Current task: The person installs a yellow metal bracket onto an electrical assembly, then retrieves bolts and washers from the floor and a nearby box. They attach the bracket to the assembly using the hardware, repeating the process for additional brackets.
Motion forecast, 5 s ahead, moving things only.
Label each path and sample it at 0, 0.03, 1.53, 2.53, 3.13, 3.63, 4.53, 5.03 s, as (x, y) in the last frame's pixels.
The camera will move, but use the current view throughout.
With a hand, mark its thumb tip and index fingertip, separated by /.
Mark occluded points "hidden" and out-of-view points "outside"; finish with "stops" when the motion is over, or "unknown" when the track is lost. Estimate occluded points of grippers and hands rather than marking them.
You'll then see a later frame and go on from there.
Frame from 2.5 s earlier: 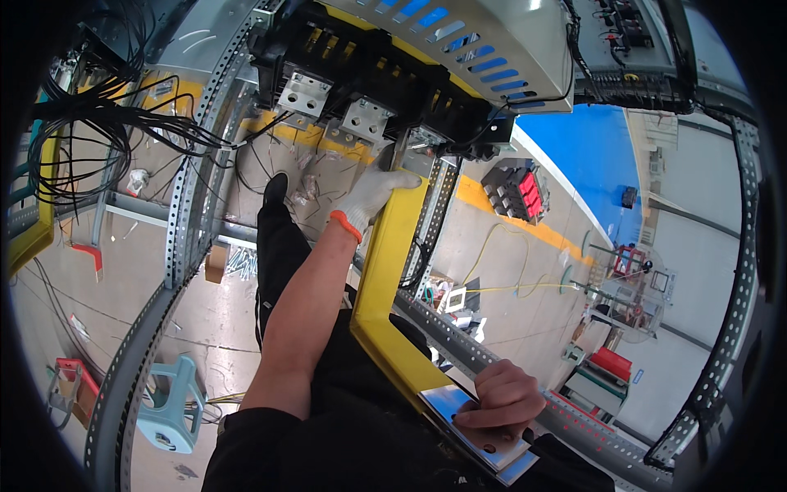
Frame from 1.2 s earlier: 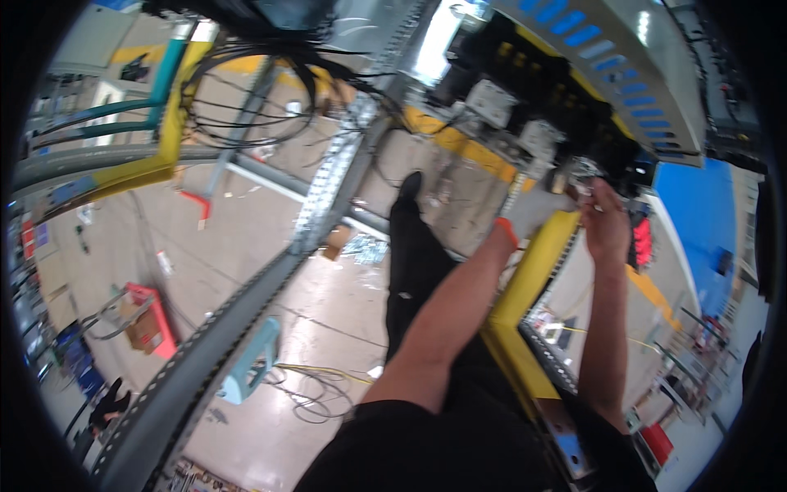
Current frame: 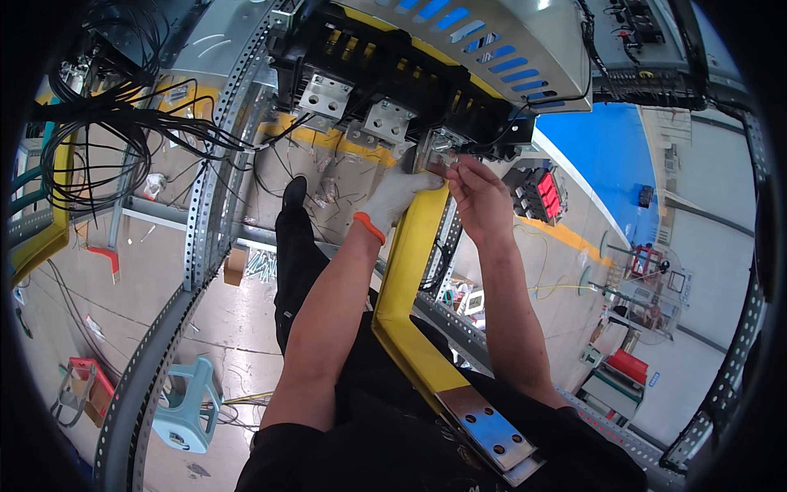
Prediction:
small steel nut: (453, 164) (455, 163) (456, 143) (451, 141) (449, 143) (449, 142) (447, 144) hidden
right hand: (465, 166)/(458, 157) (466, 164)/(460, 155) (460, 150)/(452, 133) (443, 148)/(462, 150) (438, 156)/(458, 149) (437, 156)/(460, 125) (430, 162)/(470, 115) (440, 159)/(470, 107)

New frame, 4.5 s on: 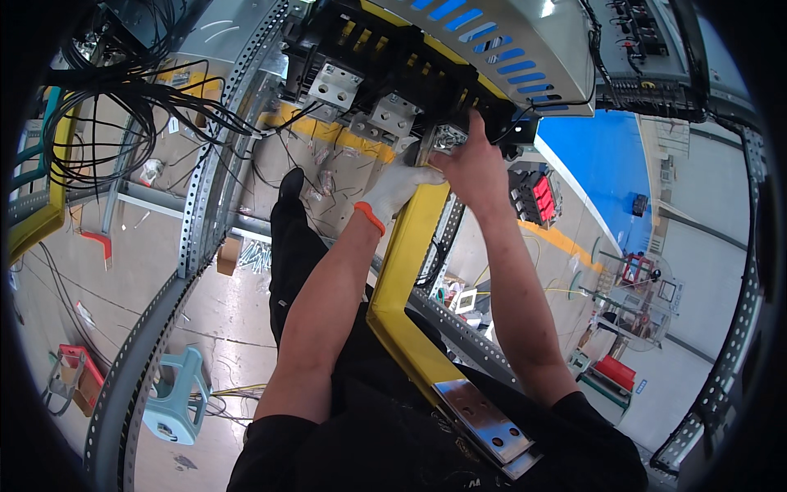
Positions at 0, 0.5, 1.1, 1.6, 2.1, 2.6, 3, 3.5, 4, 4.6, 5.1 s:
yellow bent metal bracket: (387, 305) (388, 305) (387, 305) (387, 306) (389, 305) (389, 304) (388, 304) (388, 307) (388, 303) (385, 302) (393, 280)
left hand: (441, 176)/(438, 155) (440, 176)/(438, 158) (441, 177)/(438, 152) (441, 175)/(437, 150) (442, 173)/(435, 151) (441, 176)/(435, 151) (440, 172)/(431, 147) (442, 172)/(432, 145) (441, 172)/(437, 148) (440, 173)/(439, 164) (264, 290)/(268, 287)
right hand: (433, 157)/(474, 113) (443, 154)/(475, 105) (437, 161)/(471, 114) (437, 139)/(464, 104) (438, 134)/(465, 108) (443, 138)/(466, 112) (438, 140)/(463, 109) (437, 139)/(464, 106) (440, 140)/(463, 110) (398, 276)/(381, 285) (408, 260)/(386, 260)

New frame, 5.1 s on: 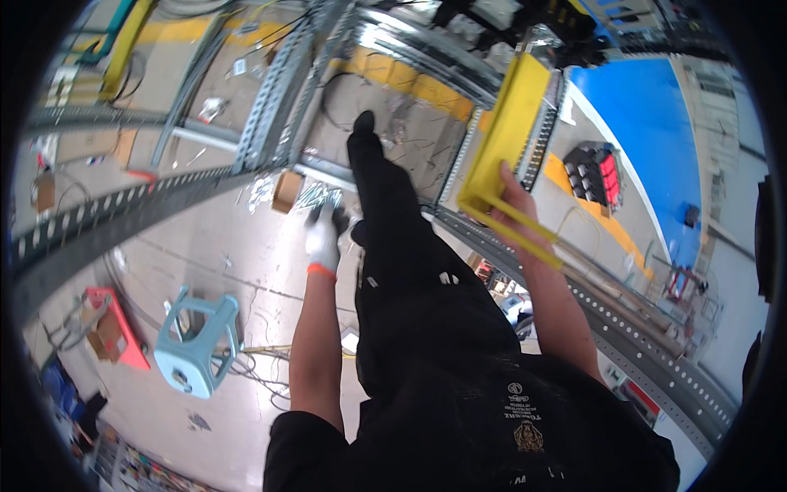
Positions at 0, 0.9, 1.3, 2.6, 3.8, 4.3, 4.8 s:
yellow bent metal bracket: (482, 191) (504, 168) stops
left hand: (326, 207)/(331, 206) (257, 345)/(255, 341) (239, 348)/(239, 346) (226, 215)/(223, 211) stops
right hand: (502, 163)/(477, 165) (425, 282)/(417, 289) (333, 291)/(337, 290) (250, 181)/(253, 174) (256, 166)/(254, 169) (261, 190)/(265, 186) (256, 192)/(260, 191)

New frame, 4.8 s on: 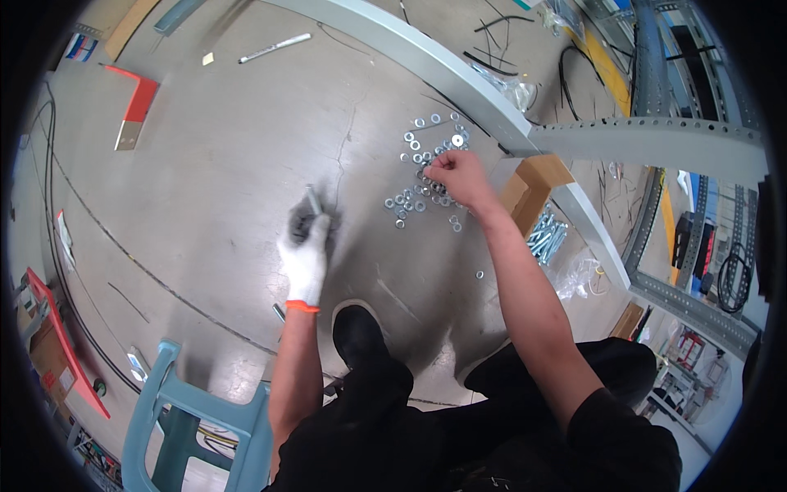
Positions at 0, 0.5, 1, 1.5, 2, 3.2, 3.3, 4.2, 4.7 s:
long steel bolt: (314, 202) (439, 226) hidden hidden hidden hidden hidden hidden hidden
handful of steel washers and nut: (430, 171) (553, 253) hidden hidden hidden hidden hidden hidden hidden
left hand: (323, 217)/(321, 207) (422, 262)/(412, 215) unknown
right hand: (427, 174)/(433, 174) (531, 206)/(523, 229) unknown

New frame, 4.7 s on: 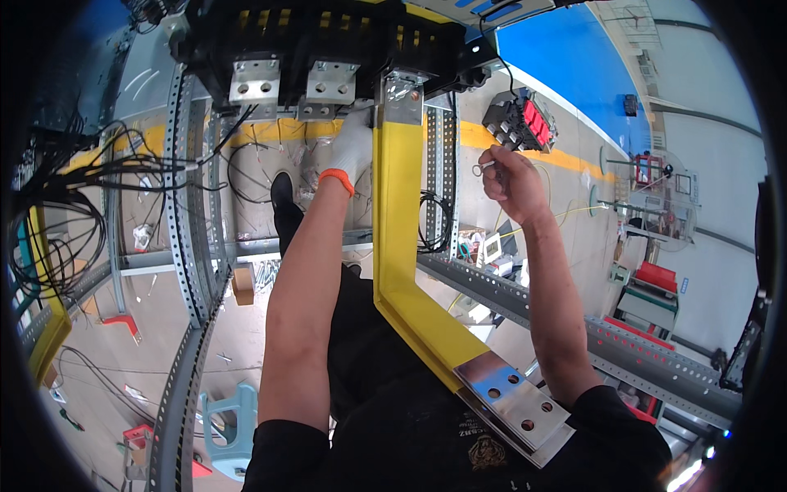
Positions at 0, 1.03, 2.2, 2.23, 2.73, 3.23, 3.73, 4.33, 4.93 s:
handful of steel washers and nut: (481, 169) (437, 110) (444, 180) (446, 183) (430, 154) (435, 144) (427, 124) (432, 165) (427, 188)
left hand: (392, 124)/(382, 116) (370, 110)/(403, 103) (400, 126)/(401, 119) (401, 125)/(401, 118) (396, 121)/(403, 117) (396, 122)/(402, 119) (401, 123)/(406, 112) (395, 122)/(403, 120) (398, 123)/(403, 121)
right hand: (496, 149)/(485, 162) (452, 104)/(447, 103) (446, 164)/(436, 163) (449, 169)/(438, 166) (438, 150)/(421, 127) (438, 123)/(428, 114) (428, 91)/(424, 89) (436, 147)/(424, 133) (427, 151)/(412, 143)

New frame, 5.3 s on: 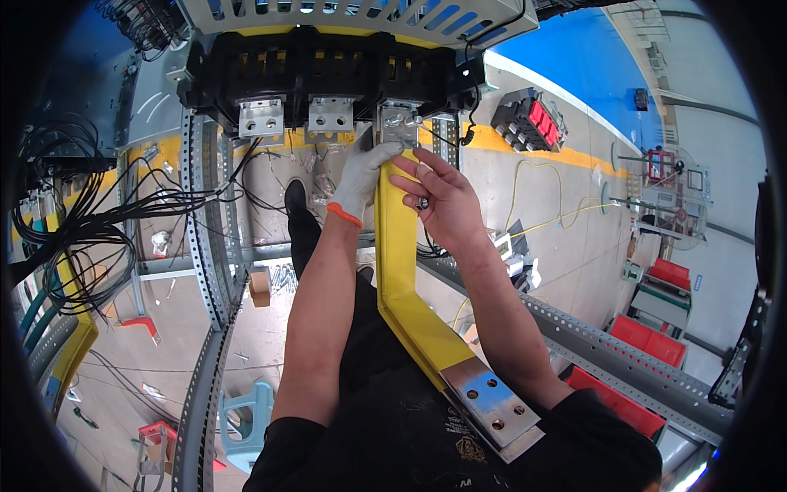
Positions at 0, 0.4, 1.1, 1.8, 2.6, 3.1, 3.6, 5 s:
handful of steel washers and nut: (422, 202) (424, 183) (420, 136) (414, 176) (414, 124) (410, 122) (414, 123) hidden
right hand: (425, 166)/(413, 154) (429, 153)/(413, 143) (427, 113)/(420, 112) (424, 144)/(412, 144) (418, 126)/(421, 115) (420, 127)/(414, 115) (416, 122)/(430, 126) (410, 141)/(430, 135)

